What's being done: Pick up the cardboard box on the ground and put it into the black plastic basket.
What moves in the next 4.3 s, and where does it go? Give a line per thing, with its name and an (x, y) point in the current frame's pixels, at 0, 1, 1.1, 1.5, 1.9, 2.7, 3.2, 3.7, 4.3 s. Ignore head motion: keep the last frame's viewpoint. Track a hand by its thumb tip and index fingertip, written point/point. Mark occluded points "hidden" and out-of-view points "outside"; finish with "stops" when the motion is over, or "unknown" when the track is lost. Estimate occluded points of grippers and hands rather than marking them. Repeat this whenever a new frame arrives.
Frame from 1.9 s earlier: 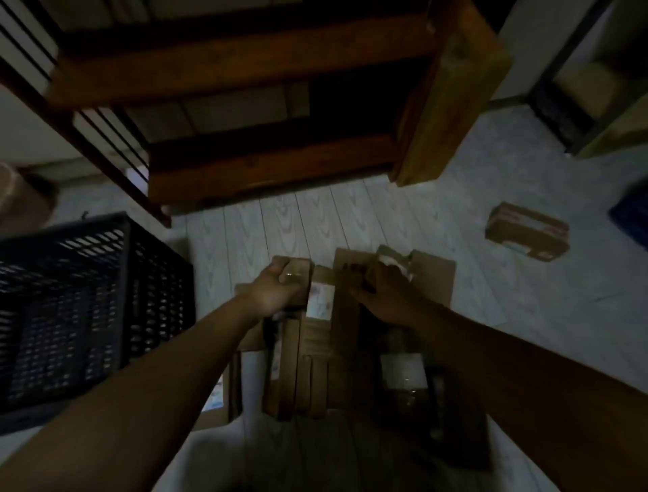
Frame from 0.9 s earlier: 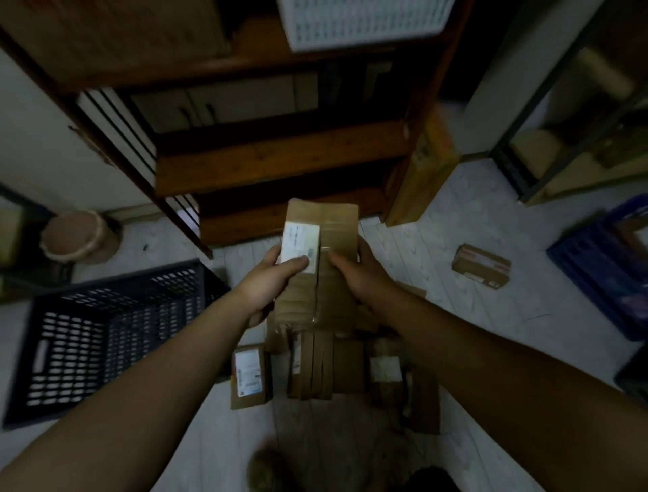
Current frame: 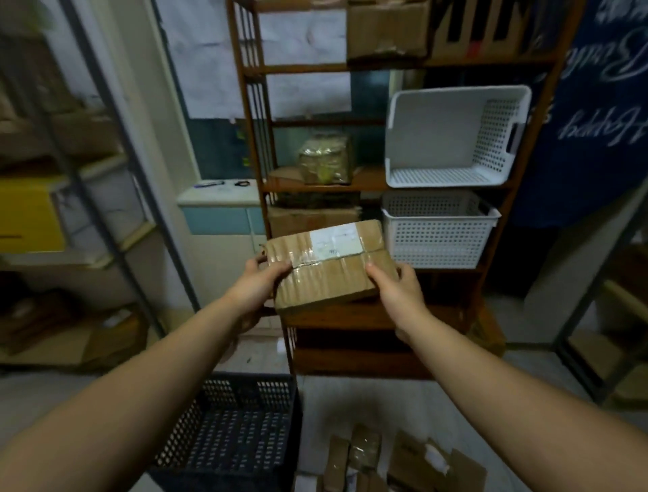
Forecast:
flat taped cardboard box with white label: (329, 266) (130, 255) (138, 250) (172, 270) (193, 321) (224, 411) stops
left hand: (289, 262)/(273, 252) (91, 254)/(97, 237) (102, 252)/(108, 234) (144, 276)/(149, 258) (173, 320)/(175, 304) (214, 419)/(207, 399) (209, 423)/(208, 405) (179, 375)/(179, 365) (135, 332)/(149, 306)
right hand: (369, 260)/(384, 256) (159, 261)/(184, 248) (166, 257)/(185, 246) (186, 272)/(202, 265) (201, 325)/(217, 314) (231, 419)/(247, 401) (221, 423)/(235, 406) (199, 381)/(216, 381) (170, 358)/(209, 335)

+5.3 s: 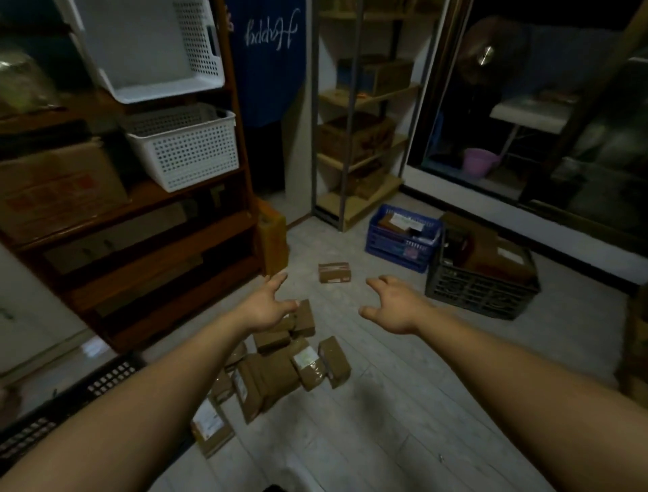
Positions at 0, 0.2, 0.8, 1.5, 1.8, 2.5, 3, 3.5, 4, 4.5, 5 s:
long taped cardboard box with blue-white label: (334, 361) (334, 361) (334, 361) (334, 361) (334, 361) (320, 326) (313, 246) (301, 182) (114, 241) outside outside
left hand: (301, 298)/(287, 268) (303, 283)/(292, 257) (315, 245)/(301, 236) (331, 313)/(322, 313) (332, 343)/(320, 341) (310, 322)/(306, 320) (319, 243)/(295, 235) (290, 183)/(271, 163) (98, 243)/(60, 203) outside outside
right hand: (357, 306)/(367, 273) (351, 290)/(359, 264) (357, 243)/(359, 231) (347, 295)/(340, 288) (333, 337)/(328, 328) (318, 319)/(312, 312) (316, 237)/(308, 230) (298, 177)/(290, 151) (111, 236)/(95, 189) outside outside

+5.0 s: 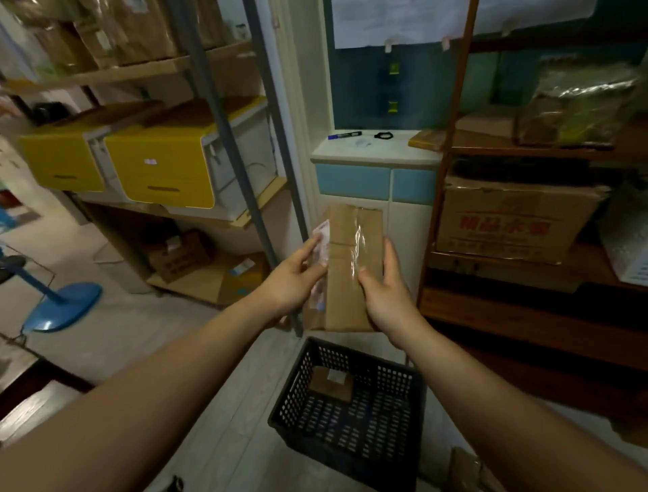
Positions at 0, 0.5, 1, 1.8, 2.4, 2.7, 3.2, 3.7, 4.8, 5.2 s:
long taped cardboard box with blue-white label: (346, 268) (296, 276) (315, 365) (317, 411) stops
left hand: (331, 256)/(320, 225) (294, 288)/(296, 258) (307, 367)/(314, 353) (313, 417)/(318, 392) (307, 425)/(311, 399) (310, 423)/(312, 398) (305, 391)/(308, 376) (304, 356)/(308, 319) outside outside
right hand: (359, 260)/(379, 228) (302, 280)/(336, 264) (325, 360)/(334, 357) (324, 418)/(323, 409) (321, 430)/(326, 418) (318, 428)/(321, 421) (326, 399)/(341, 389) (345, 395)/(371, 369) unknown

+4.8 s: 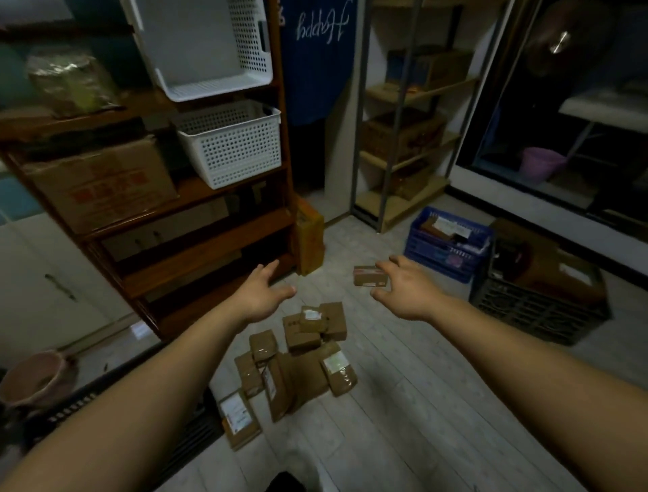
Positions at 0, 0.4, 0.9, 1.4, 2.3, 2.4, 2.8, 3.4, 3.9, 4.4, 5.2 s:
small square taped box with white label: (313, 319) (313, 319) (313, 319) (313, 319) (311, 317) (308, 310) (305, 257) (280, 185) (131, 251) outside outside
left hand: (295, 283)/(278, 256) (318, 237)/(303, 224) (315, 228)/(297, 227) (321, 274)/(320, 266) (307, 313)/(304, 316) (305, 308)/(298, 311) (299, 259)/(290, 259) (279, 188)/(254, 186) (115, 265)/(89, 242) outside outside
right hand: (368, 287)/(375, 260) (371, 242)/(374, 227) (367, 224)/(365, 216) (346, 253)/(342, 249) (313, 312)/(313, 309) (312, 304)/(311, 299) (312, 254)/(307, 245) (286, 177)/(278, 160) (147, 240)/(132, 216) outside outside

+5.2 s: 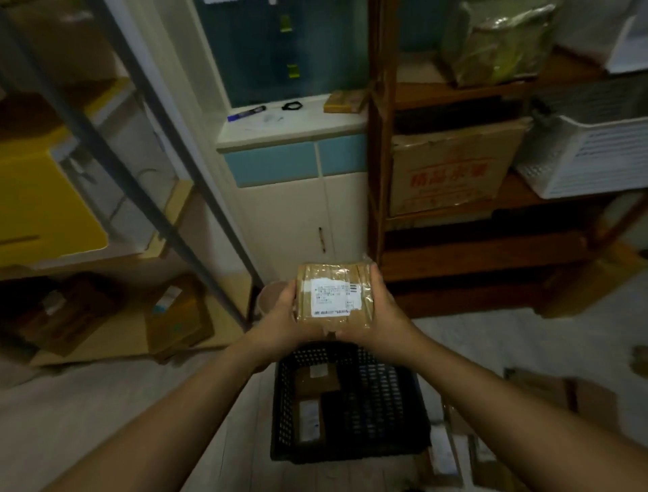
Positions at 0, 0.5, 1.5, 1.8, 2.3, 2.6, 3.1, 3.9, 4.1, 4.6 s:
small square taped box with white label: (334, 295) (333, 333) (349, 377) (351, 378) stops
left hand: (336, 331)/(317, 276) (335, 348)/(325, 320) (333, 393)/(328, 372) (332, 394)/(327, 371) (330, 392)/(321, 369) (323, 375)/(309, 349) (337, 405)/(313, 349) outside outside outside
right hand: (328, 334)/(372, 255) (333, 351)/(344, 311) (346, 389)/(362, 357) (354, 391)/(364, 362) (348, 382)/(357, 364) (359, 366)/(369, 354) (436, 399)/(457, 352) unknown

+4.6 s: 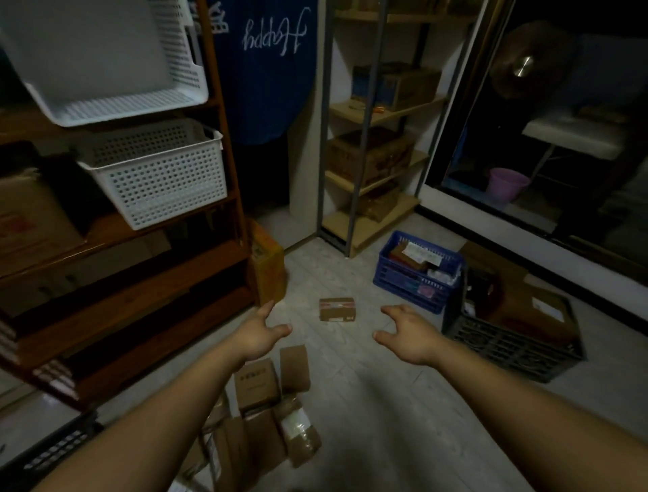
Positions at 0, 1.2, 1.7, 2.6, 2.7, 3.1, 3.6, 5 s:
cardboard box with red-and-white tape: (337, 309) (337, 309) (337, 309) (334, 310) (330, 304) (328, 265) (318, 183) outside
left hand: (294, 322)/(274, 296) (341, 245)/(319, 246) (336, 277)/(319, 280) (329, 300)/(323, 304) (325, 295)/(317, 297) (322, 256)/(313, 256) (314, 171)/(300, 168) unknown
right hand: (369, 330)/(382, 304) (375, 233)/(373, 228) (357, 260)/(356, 261) (340, 298)/(342, 298) (336, 292)/(338, 290) (336, 250)/(336, 249) (335, 162)/(334, 157) outside

